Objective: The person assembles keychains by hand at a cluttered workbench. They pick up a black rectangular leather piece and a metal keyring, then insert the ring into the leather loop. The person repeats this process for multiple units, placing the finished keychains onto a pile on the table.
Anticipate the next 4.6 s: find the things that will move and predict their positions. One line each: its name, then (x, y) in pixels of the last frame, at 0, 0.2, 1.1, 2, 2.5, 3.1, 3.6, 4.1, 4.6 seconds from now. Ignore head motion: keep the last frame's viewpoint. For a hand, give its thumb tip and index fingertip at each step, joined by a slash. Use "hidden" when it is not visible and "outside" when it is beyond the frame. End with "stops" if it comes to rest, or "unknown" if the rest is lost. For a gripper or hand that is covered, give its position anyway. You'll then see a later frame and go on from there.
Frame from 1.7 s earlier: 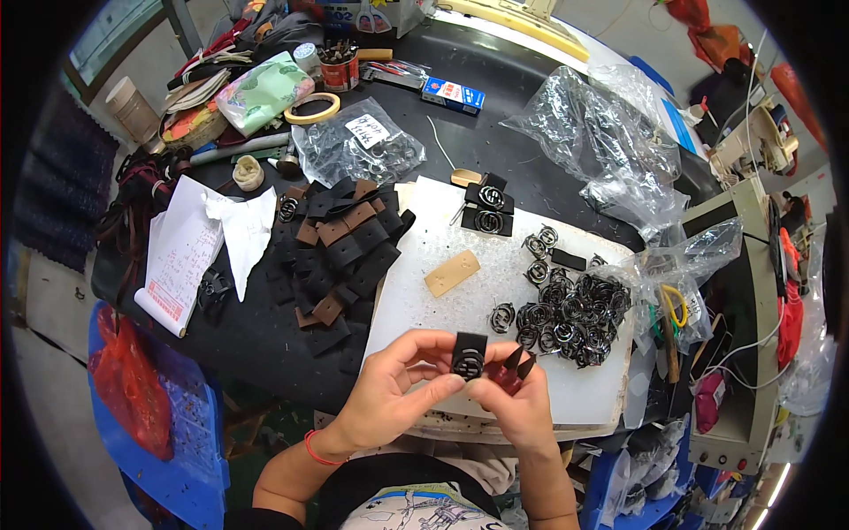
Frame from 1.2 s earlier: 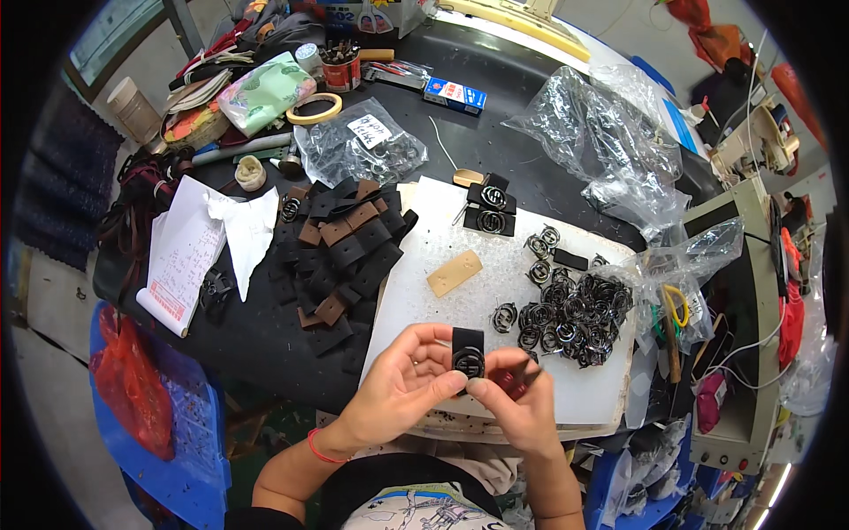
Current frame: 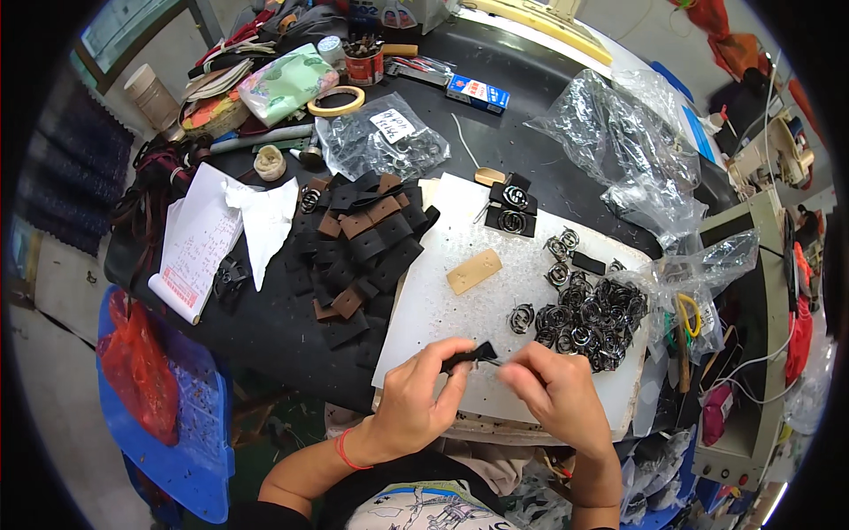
red-handled thread snips: (505, 366) (518, 368) (538, 359) (527, 374) (539, 351) (564, 233) (537, 350) (537, 382) (536, 413)
black rectangular leather piece: (470, 355) (477, 355) (475, 348) (471, 368) (482, 359) (542, 201) stops
round metal ring buckle: hidden hidden (474, 367) (479, 364) (482, 363) (544, 201) stops
round metal ring buckle: hidden hidden hidden hidden hidden (544, 366) (507, 339) (494, 373) (498, 379)
left hand: (460, 366)/(461, 337) (470, 369)/(473, 333) (456, 367)/(474, 329) (475, 380)/(486, 346) (475, 376)/(483, 343) (470, 334)/(458, 286) (487, 355)/(486, 354) (484, 359)/(463, 380) (499, 385)/(500, 362)
right hand: (500, 376)/(515, 371) (478, 369)/(491, 356) (479, 376)/(495, 362) (496, 361)/(506, 363) (502, 361)/(500, 344) (537, 241)/(551, 237) (531, 335)/(531, 316) (493, 384)/(502, 368) (502, 389)/(510, 381)

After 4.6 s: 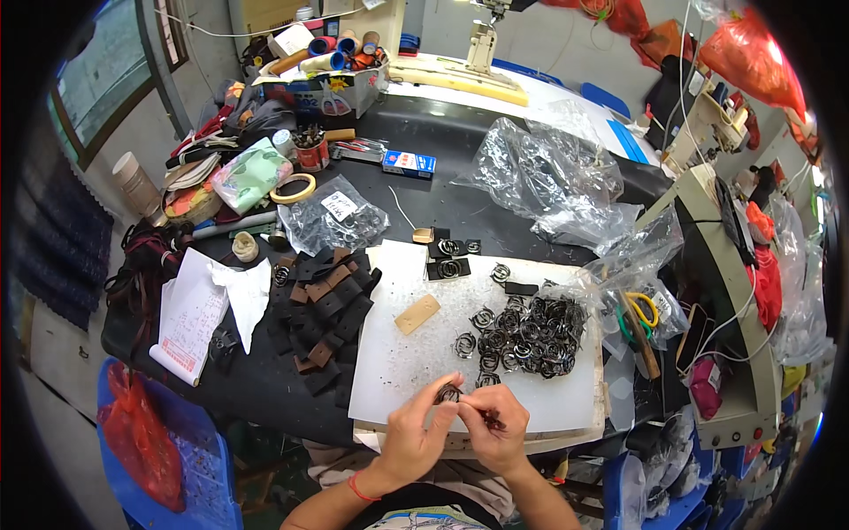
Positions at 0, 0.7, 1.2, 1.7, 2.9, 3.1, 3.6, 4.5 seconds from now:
red-handled thread snips: (492, 420) (456, 425) (466, 414) (463, 386) (466, 390) (491, 384) (499, 389) (489, 409)
round metal ring buckle: (448, 395) (423, 418) (423, 405) (435, 375) (436, 376) (433, 377) (452, 382) (438, 389)
left hand: (451, 400)/(451, 383) (417, 393)/(423, 428) (411, 378)/(414, 400) (357, 311)/(353, 286) (421, 381)/(425, 366) (429, 387)/(416, 346) (439, 396)/(443, 375) (425, 384)/(434, 363)
right hand: (458, 406)/(462, 397) (433, 422)/(430, 406) (438, 401)/(441, 396) (441, 385)/(439, 370) (437, 386)/(441, 366) (445, 381)/(466, 364) (452, 392)/(466, 371) (444, 399)/(450, 384)

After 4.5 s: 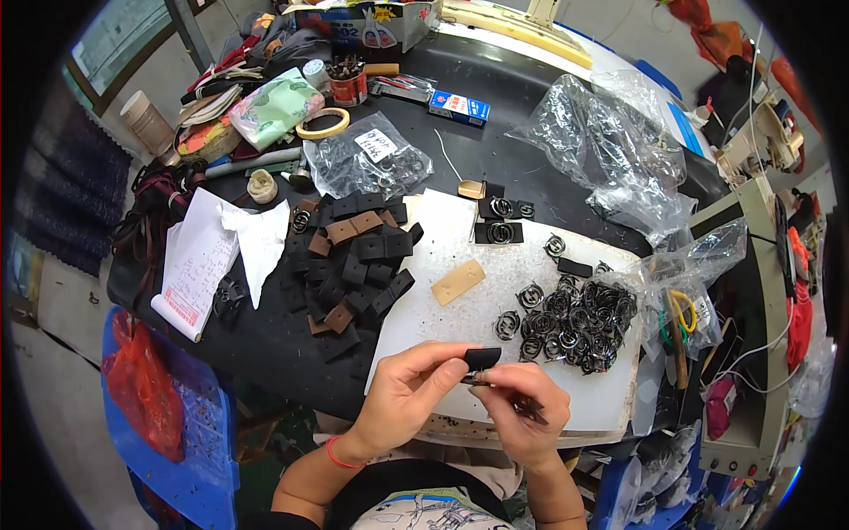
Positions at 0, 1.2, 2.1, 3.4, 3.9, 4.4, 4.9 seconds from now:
red-handled thread snips: (528, 408) (521, 386) (525, 374) (514, 392) (516, 389) (460, 331) (459, 335)
black rectangular leather piece: (480, 360) (464, 375) (478, 364) (476, 382) (468, 377) (405, 340) (412, 341)
left hand: (460, 371)/(473, 346) (461, 399)/(468, 365) (469, 388)/(468, 361) (458, 387)/(471, 359) (471, 397)/(463, 355) (413, 348)/(402, 324) (411, 341)/(407, 322)
right hand: (478, 388)/(488, 375) (475, 390)/(481, 381) (481, 380)/(488, 362) (477, 386)/(473, 364) (475, 372)/(481, 365) (424, 319)/(427, 340) (419, 334)/(431, 344)

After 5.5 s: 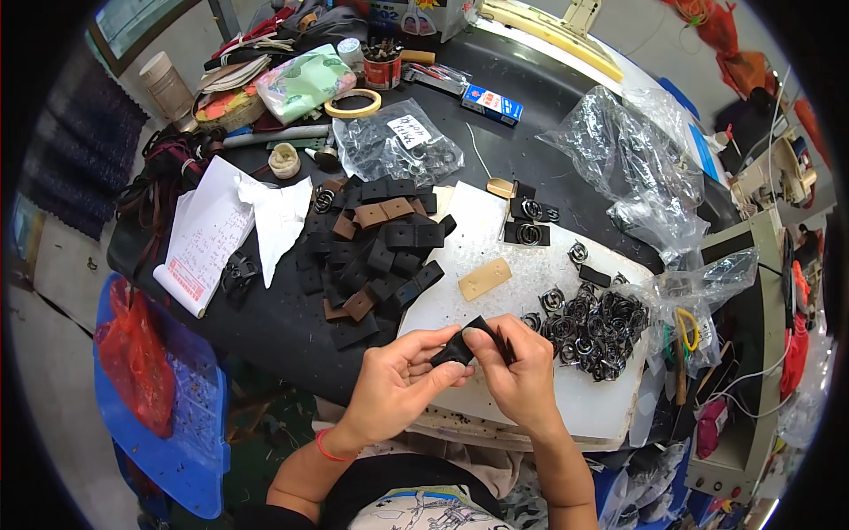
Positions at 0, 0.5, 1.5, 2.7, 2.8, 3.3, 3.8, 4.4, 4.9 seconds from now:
red-handled thread snips: (505, 348) (503, 378) (539, 364) (528, 377) (519, 394) hidden hidden hidden (509, 386)
round metal ring buckle: hidden hidden (474, 371) (467, 389) (465, 390) (524, 235) (524, 247) stops
black rectangular leather piece: (463, 344) (461, 345) (474, 368) (468, 380) (466, 384) (524, 237) (523, 248) stops
round metal ring buckle: hidden hidden (528, 326) (528, 326) (528, 326) (530, 318) (517, 333) (497, 356) (477, 361)
left hand: (454, 365)/(459, 326) (451, 353)/(466, 329) (454, 377)/(460, 362) (450, 388)/(456, 381) (448, 393)/(454, 386) (513, 225)/(514, 211) (517, 348)/(520, 329) (485, 345)/(500, 357) (471, 342)/(459, 368)
right hand: (472, 336)/(480, 337) (470, 350)/(484, 352) (488, 374)/(484, 348) (482, 393)/(479, 376) (478, 397)/(480, 382) (534, 341)/(545, 299) (563, 335)/(566, 306) (498, 380)/(506, 354) (485, 364)/(491, 356)

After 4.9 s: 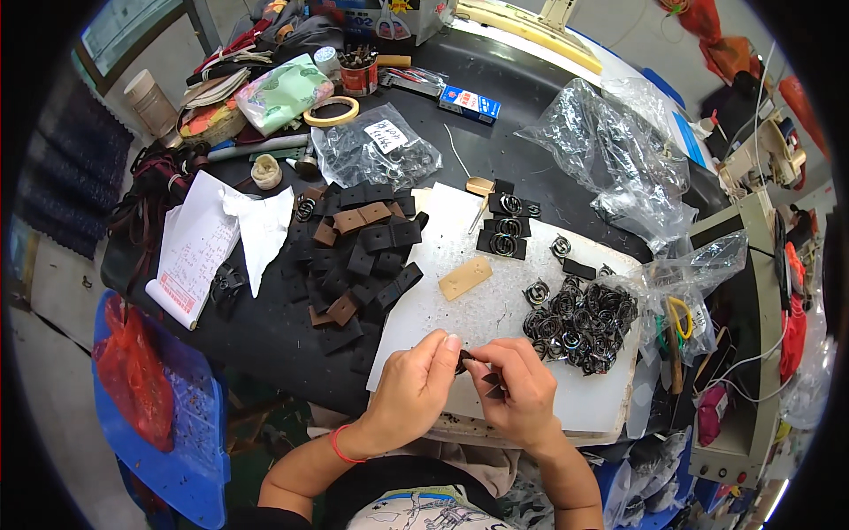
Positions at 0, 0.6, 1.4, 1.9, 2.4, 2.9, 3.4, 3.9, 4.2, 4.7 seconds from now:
red-handled thread snips: (495, 384) (480, 365) (464, 363) (486, 386) (469, 409) (470, 364) (458, 360) (476, 383) (489, 386) (513, 386)
round metal ring buckle: (462, 360) (446, 360) (442, 364) (451, 370) (448, 372) (434, 364) (437, 361) (443, 367) (447, 366) (442, 345)
left hand: (454, 342)/(445, 368) (437, 333)/(437, 362) (431, 335)/(432, 367) (445, 348)/(442, 374) (444, 345)/(445, 376) (425, 337)/(431, 368) (426, 342)/(428, 362) (434, 342)/(438, 370) (437, 343)/(443, 371) (438, 338)/(467, 341)
right hand: (471, 363)/(475, 354) (454, 370)/(469, 341) (463, 381)/(464, 358) (457, 377)/(463, 358) (462, 384)/(458, 361) (463, 376)/(477, 346) (457, 375)/(461, 365) (449, 374)/(449, 356) (454, 372)/(460, 356) (475, 367)/(476, 349)

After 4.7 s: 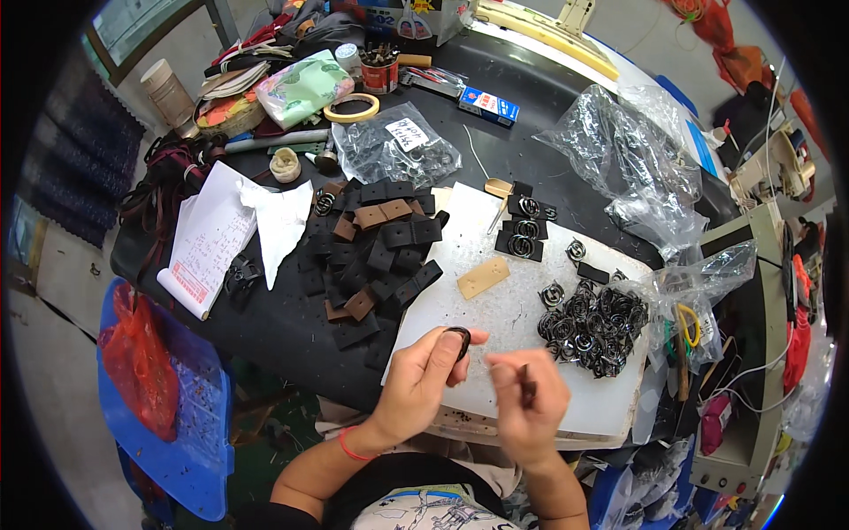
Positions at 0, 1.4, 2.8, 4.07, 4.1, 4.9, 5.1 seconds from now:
red-handled thread snips: (527, 386) (503, 406) (522, 356) (550, 354) (551, 355) (520, 365) (522, 351)
round metal ring buckle: (458, 343) (452, 401) (480, 357) (501, 369) (500, 370) (478, 368) hidden
black rectangular leather piece: hidden hidden (460, 316) (505, 358) (504, 359) (483, 357) (489, 357)
left hand: (455, 336)/(482, 340) (459, 362)/(459, 410) (455, 306)/(466, 293) (477, 379)/(491, 343) (478, 383)/(493, 348) (472, 358)/(482, 342) (471, 370)/(481, 348)
right hand: (490, 367)/(492, 348) (478, 408)/(466, 386) (474, 365)/(481, 347) (506, 377)/(529, 353) (508, 376)/(528, 354) (487, 373)/(495, 360) (487, 364)/(496, 352)

